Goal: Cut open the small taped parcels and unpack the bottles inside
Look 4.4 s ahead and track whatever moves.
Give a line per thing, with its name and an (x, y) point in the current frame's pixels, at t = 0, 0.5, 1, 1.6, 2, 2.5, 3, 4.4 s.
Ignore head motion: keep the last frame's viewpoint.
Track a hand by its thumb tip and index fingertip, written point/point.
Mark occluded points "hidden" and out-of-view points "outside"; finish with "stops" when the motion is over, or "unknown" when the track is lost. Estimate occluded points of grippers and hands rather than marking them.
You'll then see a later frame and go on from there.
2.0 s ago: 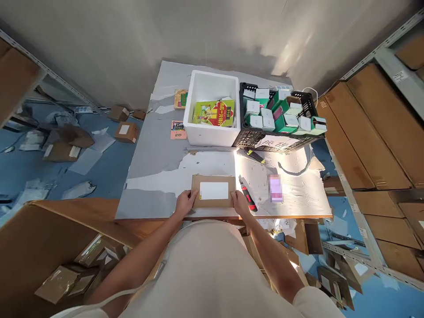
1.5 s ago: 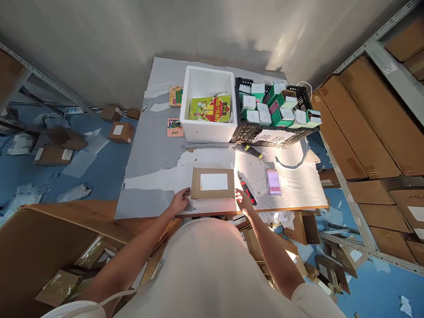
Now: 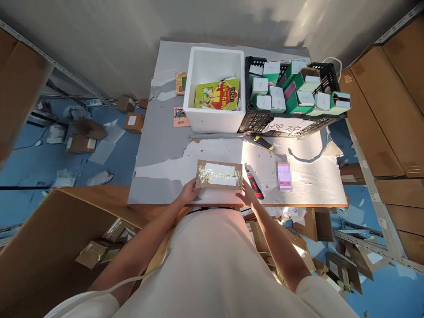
red and black utility knife: (254, 184) (254, 184) (254, 184) (254, 184) (252, 177) (257, 170) (213, 174) (265, 176)
left hand: (202, 189)/(201, 181) (201, 177)/(201, 182) (198, 187)/(197, 180) (202, 181)/(201, 184) (206, 180)/(203, 177) (209, 190)/(212, 181) (206, 188)/(213, 182) (218, 190)/(216, 174)
right hand: (236, 194)/(237, 179) (237, 183)/(241, 189) (243, 189)/(239, 182) (241, 178)/(242, 186) (249, 183)/(251, 178) (258, 180)/(256, 167) (227, 179)/(211, 172) (270, 186)/(267, 170)

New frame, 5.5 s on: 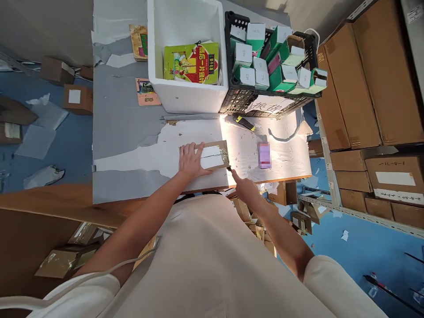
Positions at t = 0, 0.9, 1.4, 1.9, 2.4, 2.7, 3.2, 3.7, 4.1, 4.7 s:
red and black utility knife: (231, 170) (222, 154) (224, 182) (236, 152) (225, 156) (225, 160) (224, 162) (225, 171) (241, 173) (227, 162)
left hand: (212, 172)/(203, 143) (194, 170)/(192, 172) (197, 142)/(193, 130) (194, 168)/(181, 147) (208, 172)/(198, 144) (208, 171)/(196, 144) (210, 172)/(195, 142) (209, 173)/(195, 142) (207, 174)/(197, 146) (187, 175)/(185, 170)
right hand: (238, 187)/(232, 169) (218, 155)/(220, 152) (223, 179)/(222, 177) (234, 158)/(236, 147) (233, 174)/(227, 155) (231, 176)/(226, 157) (232, 178)/(226, 159) (232, 186)/(227, 169) (241, 180)/(244, 171) (222, 166)/(225, 162)

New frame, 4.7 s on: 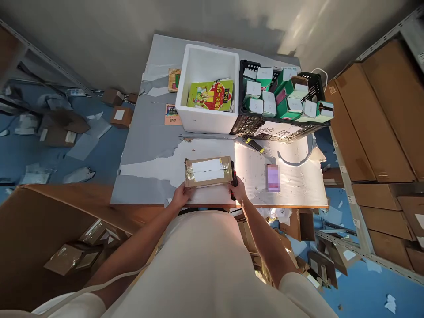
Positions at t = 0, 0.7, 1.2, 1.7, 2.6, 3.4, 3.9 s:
small brown cardboard parcel with white label: (208, 171) (209, 175) (212, 174) (212, 168) (211, 165) (214, 168) (215, 167)
red and black utility knife: (234, 179) (237, 182) (240, 167) (235, 158) (209, 166) (252, 178) (238, 170)
left hand: (195, 187)/(194, 183) (192, 192)/(190, 184) (196, 181)/(189, 177) (213, 178)/(211, 172) (212, 180)/(211, 173) (216, 182)/(214, 167) (218, 182)/(213, 156)
right hand: (229, 183)/(232, 180) (231, 190)/(232, 184) (234, 174)/(237, 177) (232, 165)/(232, 159) (215, 171)/(202, 165) (257, 185)/(253, 172) (243, 186)/(242, 171)

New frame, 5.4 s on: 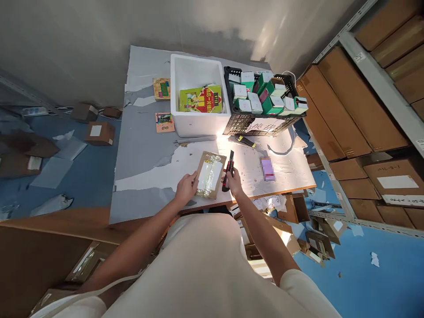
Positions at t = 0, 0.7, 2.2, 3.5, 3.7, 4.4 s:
small brown cardboard parcel with white label: (210, 176) (208, 175) (207, 168) stops
red and black utility knife: (228, 171) (228, 194) (240, 183) (234, 177) (233, 180) (244, 167)
left hand: (197, 179)/(199, 171) (201, 159)/(201, 155) (206, 183)/(200, 156) (207, 183)/(201, 157) (207, 182)/(201, 156) (206, 188)/(206, 176)
right hand: (227, 171)/(228, 168) (228, 191)/(226, 189) (239, 187)/(235, 175) (238, 183)/(232, 175) (238, 188)/(232, 176) (245, 176)/(246, 169)

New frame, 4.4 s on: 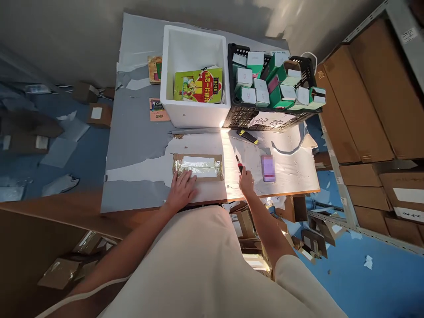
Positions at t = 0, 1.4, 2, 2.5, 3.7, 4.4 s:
red and black utility knife: (240, 167) (234, 188) stops
left hand: (195, 187)/(196, 175) (194, 186)/(193, 173) (178, 182)/(179, 154) (185, 178)/(186, 169) (169, 179)/(183, 172) (182, 190)/(179, 175)
right hand: (241, 176)/(243, 168) (208, 143)/(205, 142) (213, 190)/(214, 191) (215, 170)/(210, 168) (189, 172)/(175, 158) (192, 172)/(178, 165)

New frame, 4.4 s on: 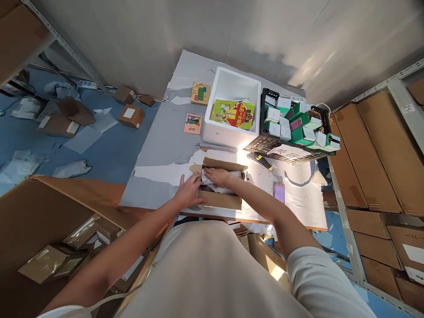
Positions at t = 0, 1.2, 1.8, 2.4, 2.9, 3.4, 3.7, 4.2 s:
small brown cardboard parcel with white label: (221, 184) (210, 156) (214, 155) stops
green and white bottle carton: hidden (243, 186) (223, 195) (225, 194) (228, 194) (227, 193) (216, 187) (219, 190)
white packing sheet: hidden (259, 193) (232, 201) (243, 177) (257, 193) stops
left hand: (206, 200)/(205, 185) (199, 171)/(196, 161) (220, 206)/(221, 179) (219, 202)/(221, 181) (229, 203)/(229, 181) (231, 203)/(231, 182) (209, 185)/(199, 168) (208, 195)/(209, 189)
right hand: (214, 185)/(203, 176) (239, 199)/(244, 181) (222, 208)/(223, 190) (241, 183)/(254, 171) (229, 205)/(232, 188) (227, 195)/(228, 182) (231, 201)/(236, 191) (230, 203)/(232, 193)

